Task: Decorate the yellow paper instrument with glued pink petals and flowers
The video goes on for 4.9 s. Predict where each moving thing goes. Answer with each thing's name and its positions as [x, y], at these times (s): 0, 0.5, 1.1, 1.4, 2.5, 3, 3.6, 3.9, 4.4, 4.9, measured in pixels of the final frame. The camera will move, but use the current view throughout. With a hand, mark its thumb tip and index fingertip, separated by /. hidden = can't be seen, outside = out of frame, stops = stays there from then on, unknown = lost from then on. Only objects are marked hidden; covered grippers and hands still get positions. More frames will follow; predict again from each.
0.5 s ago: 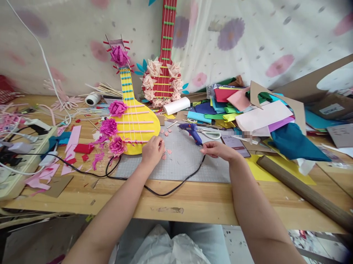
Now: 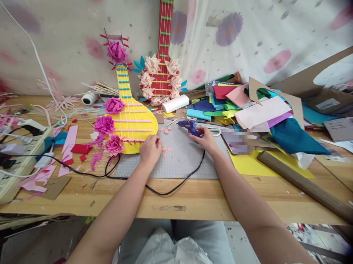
blue hot glue gun: [191, 128] [202, 125] [195, 129] stops
folded red paper sheet: [81, 149] [81, 149] [81, 149] [81, 149] [157, 142] [168, 145] [168, 142] [162, 138] [143, 133] [161, 139]
left hand: [159, 140]/[160, 141] [157, 140]/[156, 142] [153, 133]/[152, 134] [88, 123]/[84, 117] [156, 135]/[155, 134] [167, 139]/[166, 139] [174, 146]/[170, 138] [166, 137]/[162, 135] [145, 128]/[144, 130] [163, 136]/[162, 137]
right hand: [190, 136]/[195, 130] [198, 132]/[201, 130] [194, 137]/[196, 134] [194, 137]/[198, 133] [182, 163]/[179, 161] [173, 139]/[176, 140] [173, 142]/[174, 138] [175, 140]/[177, 140] [178, 137]/[186, 147] [192, 134]/[195, 155]

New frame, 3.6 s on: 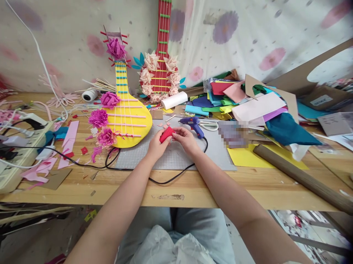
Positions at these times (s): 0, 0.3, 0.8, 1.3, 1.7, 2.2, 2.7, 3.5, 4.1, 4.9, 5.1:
folded red paper sheet: [167, 134] [160, 130] [142, 124] [160, 131] [169, 136] [169, 137] [168, 136] [167, 128] [164, 128] [167, 129] [168, 132]
left hand: [173, 138]/[169, 132] [164, 130]/[161, 128] [144, 121]/[143, 123] [162, 129]/[161, 130] [171, 134]/[167, 132] [170, 141]/[169, 135] [167, 137]/[168, 135] [166, 131]/[167, 128] [167, 129]/[163, 123] [166, 123]/[164, 127] [166, 127]/[165, 129]
right hand: [171, 134]/[173, 131] [174, 132]/[176, 133] [177, 130]/[184, 141] [189, 125]/[192, 147] [178, 135]/[178, 129] [175, 133]/[175, 131] [173, 131]/[174, 132] [167, 125]/[170, 122] [166, 124]/[168, 124] [175, 116]/[175, 121] [176, 118]/[176, 124]

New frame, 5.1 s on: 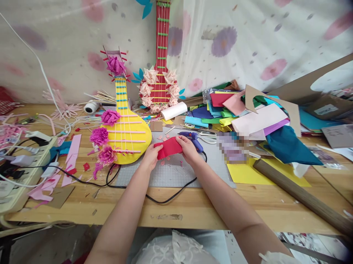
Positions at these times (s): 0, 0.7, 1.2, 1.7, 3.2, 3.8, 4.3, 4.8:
folded red paper sheet: [168, 147] [169, 150] [169, 153] [169, 150] [163, 148] [161, 149] [157, 149] [158, 145]
white-handled scissors: [206, 138] [206, 138] [206, 138] [206, 138] [206, 138] [207, 138] [207, 137] [247, 154]
left hand: [166, 144]/[165, 144] [165, 142]/[162, 145] [168, 147]/[161, 145] [166, 145]/[160, 143] [164, 143]/[162, 138] [160, 141]/[162, 140] [156, 143]/[160, 142] [162, 144]/[160, 139]
right hand: [175, 136]/[175, 140] [175, 140]/[177, 145] [176, 141]/[179, 146] [176, 139]/[179, 143] [171, 141]/[173, 146] [216, 140]/[212, 138] [210, 138]/[207, 135] [240, 164]/[236, 161]

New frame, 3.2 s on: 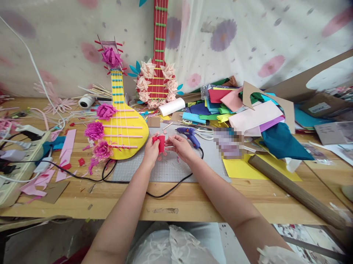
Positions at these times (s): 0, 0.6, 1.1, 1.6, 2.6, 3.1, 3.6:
folded red paper sheet: [159, 143] [158, 144] [154, 144] [155, 141] [152, 139] stops
white-handled scissors: [204, 133] [204, 134] [204, 133] [242, 149] [173, 150] stops
left hand: [161, 139]/[159, 134] [156, 136]/[159, 136] [153, 139]/[157, 138] [159, 140]/[157, 135] [155, 136]/[153, 133] stops
right hand: [167, 136]/[170, 141] [213, 136]/[208, 135] [206, 134]/[204, 132] [236, 160]/[232, 156] [168, 154]/[175, 157] stops

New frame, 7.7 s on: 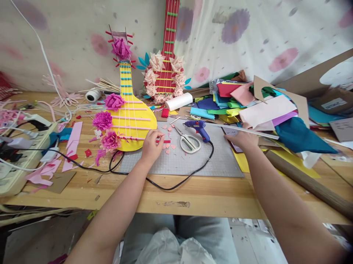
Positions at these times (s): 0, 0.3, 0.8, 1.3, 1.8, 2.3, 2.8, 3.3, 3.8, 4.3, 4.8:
narrow red paper strip: [165, 142] [166, 141] [166, 142] [166, 142] [166, 141] [166, 141] [166, 143] [167, 135] [172, 135] [166, 139] [163, 139]
white-handled scissors: [187, 141] [187, 141] [187, 141] [187, 141] [187, 141] [187, 141] [187, 141] [187, 141] [187, 141] [185, 140] [194, 144]
left hand: [163, 136]/[164, 138] [164, 137]/[165, 138] [163, 136]/[164, 138] [162, 136]/[164, 138] [162, 136]/[163, 138] [163, 140]/[166, 140] [162, 142]/[166, 143] [164, 139]/[166, 138] [171, 139]/[169, 135] [169, 138]/[165, 139] [165, 137]/[162, 138]

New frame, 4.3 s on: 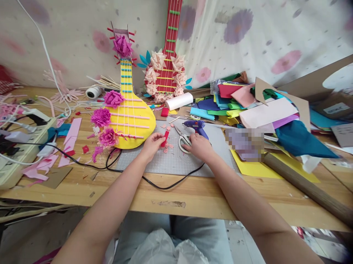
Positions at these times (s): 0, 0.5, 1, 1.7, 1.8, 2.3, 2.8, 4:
narrow red paper strip: [165, 139] [161, 138] [167, 139] [175, 146] [174, 146] [174, 148] [176, 145] [175, 143]
white-handled scissors: [184, 139] [191, 143] [189, 136] [186, 139] [185, 139] [187, 140] [185, 138] [186, 137]
left hand: [167, 138]/[164, 138] [163, 136]/[160, 137] [170, 139]/[166, 138] [178, 144]/[175, 145] [178, 144]/[175, 145] [178, 142]/[175, 145] [178, 138]/[177, 142] [177, 137]/[173, 141]
right hand: [185, 145]/[189, 141] [187, 150]/[192, 146] [179, 143]/[185, 139] [178, 145]/[183, 139] [178, 146]/[182, 140] [177, 144]/[182, 140] stops

